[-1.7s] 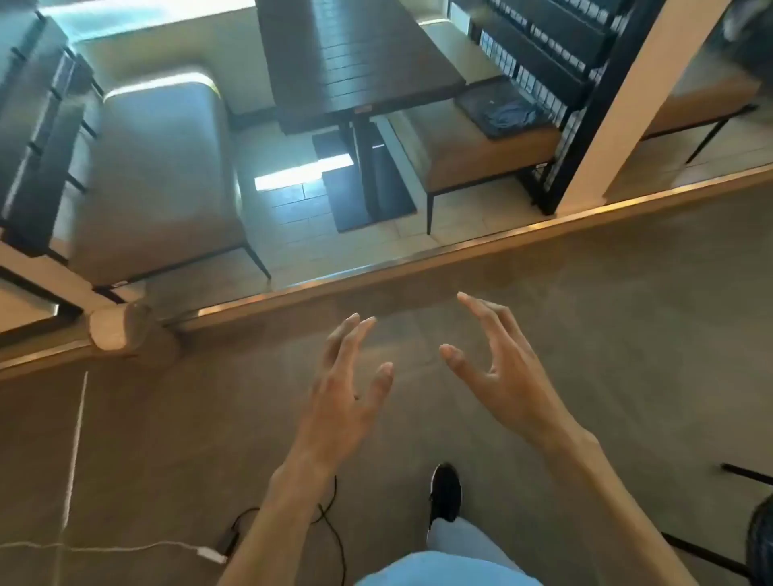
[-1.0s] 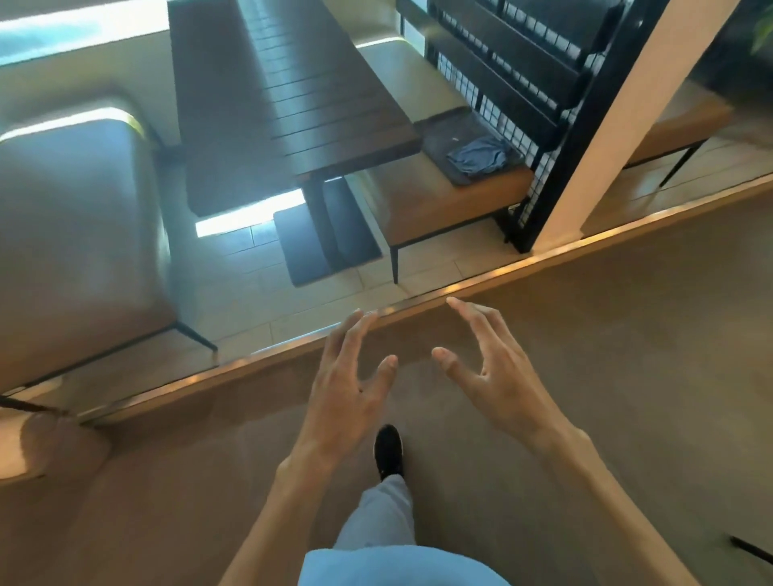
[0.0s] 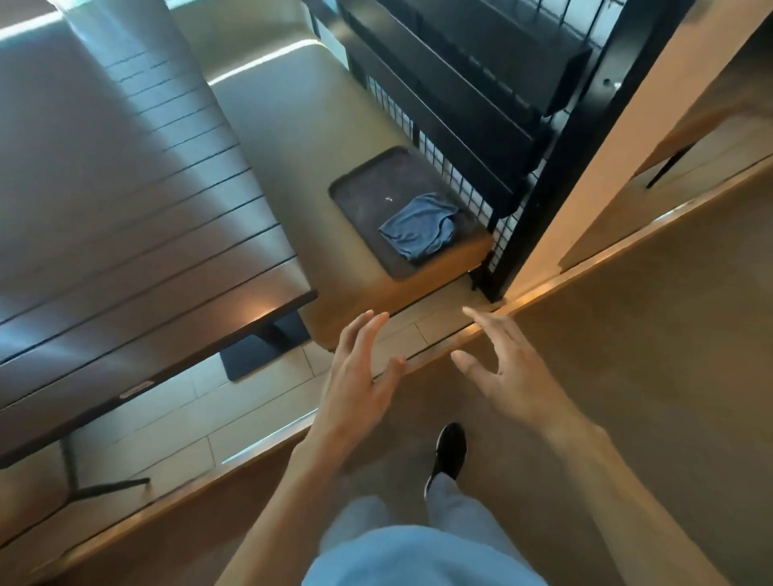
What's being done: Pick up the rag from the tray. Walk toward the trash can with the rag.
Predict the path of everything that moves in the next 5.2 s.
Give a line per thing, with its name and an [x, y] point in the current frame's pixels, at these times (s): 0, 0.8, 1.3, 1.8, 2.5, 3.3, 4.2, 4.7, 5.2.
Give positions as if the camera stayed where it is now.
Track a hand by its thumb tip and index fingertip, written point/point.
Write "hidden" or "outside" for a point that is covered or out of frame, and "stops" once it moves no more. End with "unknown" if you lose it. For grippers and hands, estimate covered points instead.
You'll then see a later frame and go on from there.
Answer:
blue rag: [419, 227] [419, 227] [419, 227] [422, 230] [419, 203] [381, 69] [285, 241] [126, 474] outside
left hand: [404, 355]/[387, 310] [397, 207]/[383, 193] [401, 220]/[390, 211] [404, 231]/[393, 220] [399, 209]/[397, 208] [333, 69]/[340, 84] [193, 257]/[220, 256] outside/[41, 522] outside
right hand: [456, 350]/[465, 304] [430, 199]/[432, 186] [417, 204]/[410, 193] [421, 215]/[413, 205] [434, 196]/[428, 195] [394, 49]/[383, 51] [280, 201]/[272, 213] [122, 404]/[104, 414] outside

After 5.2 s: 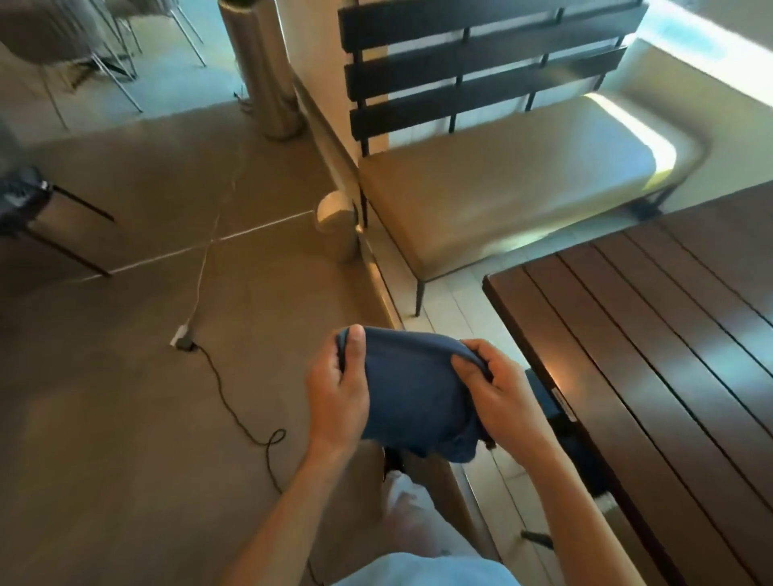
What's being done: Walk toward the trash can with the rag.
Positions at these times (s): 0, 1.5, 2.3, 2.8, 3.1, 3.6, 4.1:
blue rag: [414, 390] [254, 96] [268, 51] [266, 65] [252, 84] [218, 100] [226, 97]
left hand: [358, 330]/[372, 353] [225, 66]/[233, 87] [255, 32]/[259, 42] [271, 42]/[270, 54] [263, 62]/[260, 74] [235, 79]/[230, 92] [240, 81]/[240, 87]
right hand: [455, 356]/[450, 350] [278, 88]/[272, 85] [286, 40]/[284, 49] [291, 68]/[285, 74] [272, 85]/[266, 97] [239, 106]/[227, 109] [246, 101]/[241, 108]

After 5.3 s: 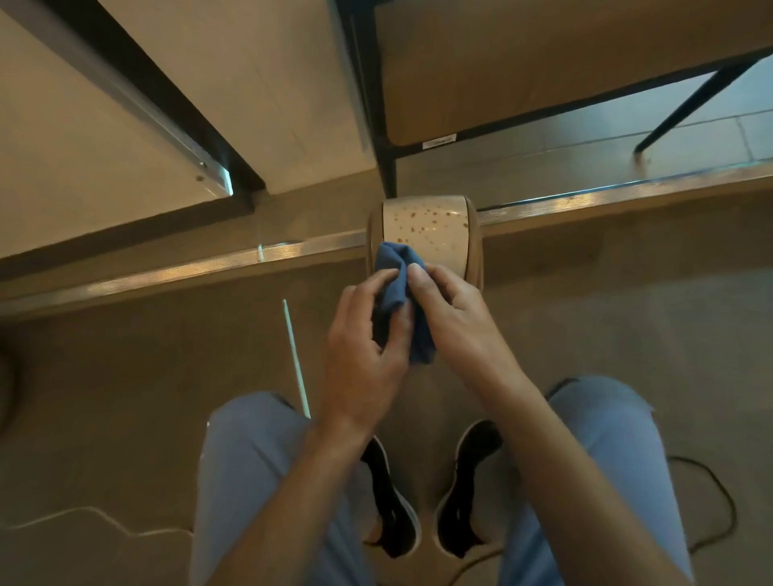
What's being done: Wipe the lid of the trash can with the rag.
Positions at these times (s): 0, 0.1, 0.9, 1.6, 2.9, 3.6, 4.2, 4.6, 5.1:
blue rag: [400, 296] [402, 290] [404, 307] [374, 260] [396, 249] [399, 260] [399, 263] [398, 238] [396, 251]
left hand: [405, 299]/[396, 269] [408, 298]/[403, 266] [406, 311]/[380, 275] [366, 247]/[348, 218] [387, 218]/[386, 200] [392, 244]/[384, 217] [395, 249]/[383, 222] [394, 187]/[391, 173] [392, 200]/[393, 191]
right hand: [413, 268]/[395, 271] [413, 264]/[393, 267] [404, 291]/[393, 280] [440, 203]/[435, 192] [439, 203]/[435, 197] stops

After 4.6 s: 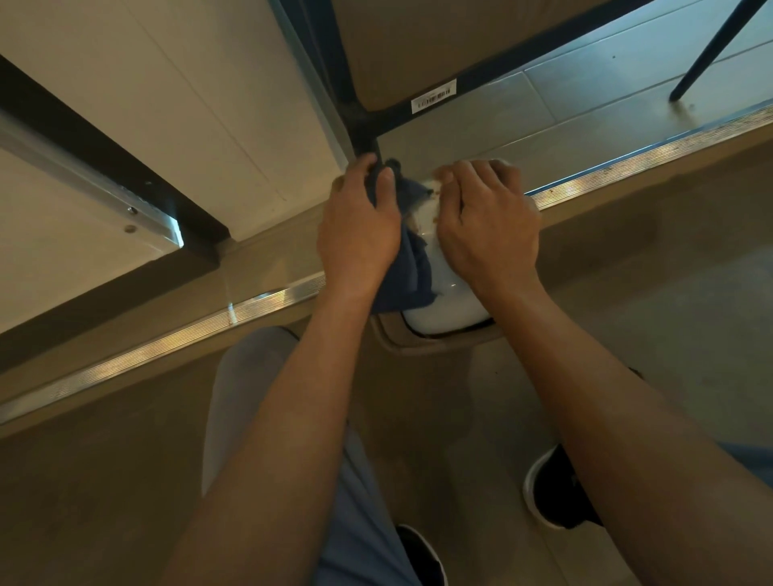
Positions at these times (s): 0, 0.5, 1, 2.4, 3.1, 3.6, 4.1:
blue rag: [402, 245] [403, 264] [407, 275] [413, 264] [412, 291] [405, 275] [412, 268]
left hand: [382, 170]/[374, 155] [382, 189]/[381, 180] [391, 212]/[385, 191] [412, 204]/[404, 187] [421, 285]/[405, 244] [419, 268]/[407, 230] [416, 218]/[406, 196]

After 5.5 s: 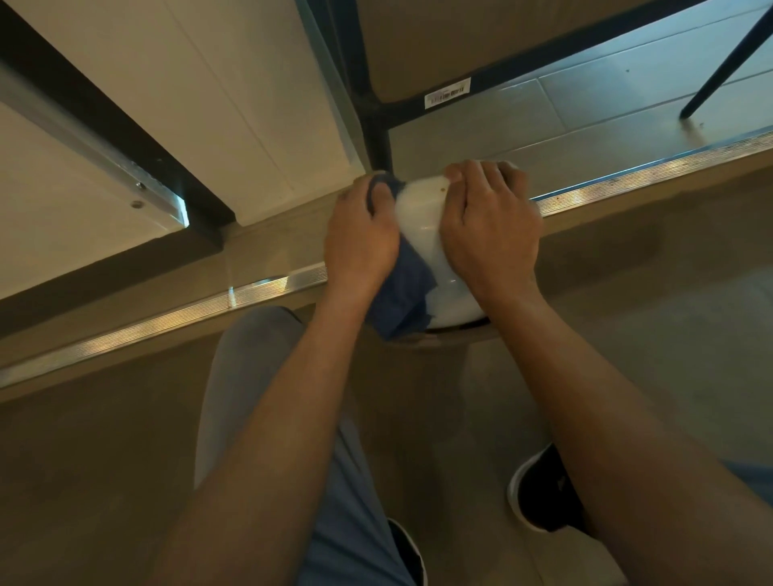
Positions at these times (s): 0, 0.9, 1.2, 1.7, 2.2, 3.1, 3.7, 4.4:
blue rag: [399, 266] [402, 286] [405, 275] [408, 272] [406, 272] [393, 275] [408, 266] [396, 269]
left hand: [377, 183]/[383, 173] [417, 258]/[388, 214] [417, 246]/[402, 208] [411, 231]/[401, 199] [399, 186]/[402, 188] [387, 179]/[394, 191] [394, 173]/[396, 183] [416, 261]/[402, 219]

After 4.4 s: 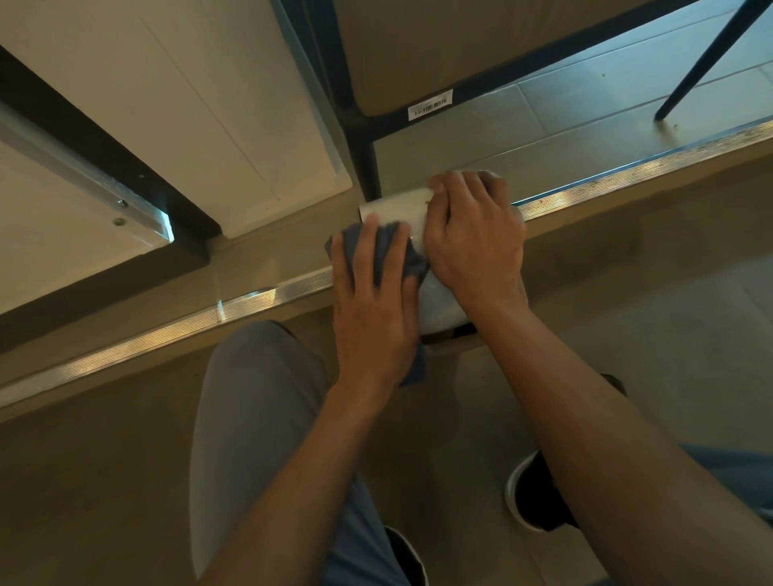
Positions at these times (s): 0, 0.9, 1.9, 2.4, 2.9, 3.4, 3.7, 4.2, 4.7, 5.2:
blue rag: [386, 280] [390, 280] [391, 277] [387, 272] [386, 262] [379, 258] [385, 262] [381, 252] [368, 255] [378, 251]
left hand: [406, 272]/[391, 230] [404, 238]/[370, 201] [391, 184]/[393, 203] [410, 201]/[407, 198] [410, 218]/[400, 192] [397, 221]/[403, 202] [410, 207]/[418, 198] [403, 237]/[407, 205] [383, 201]/[391, 196] [397, 200]/[398, 184]

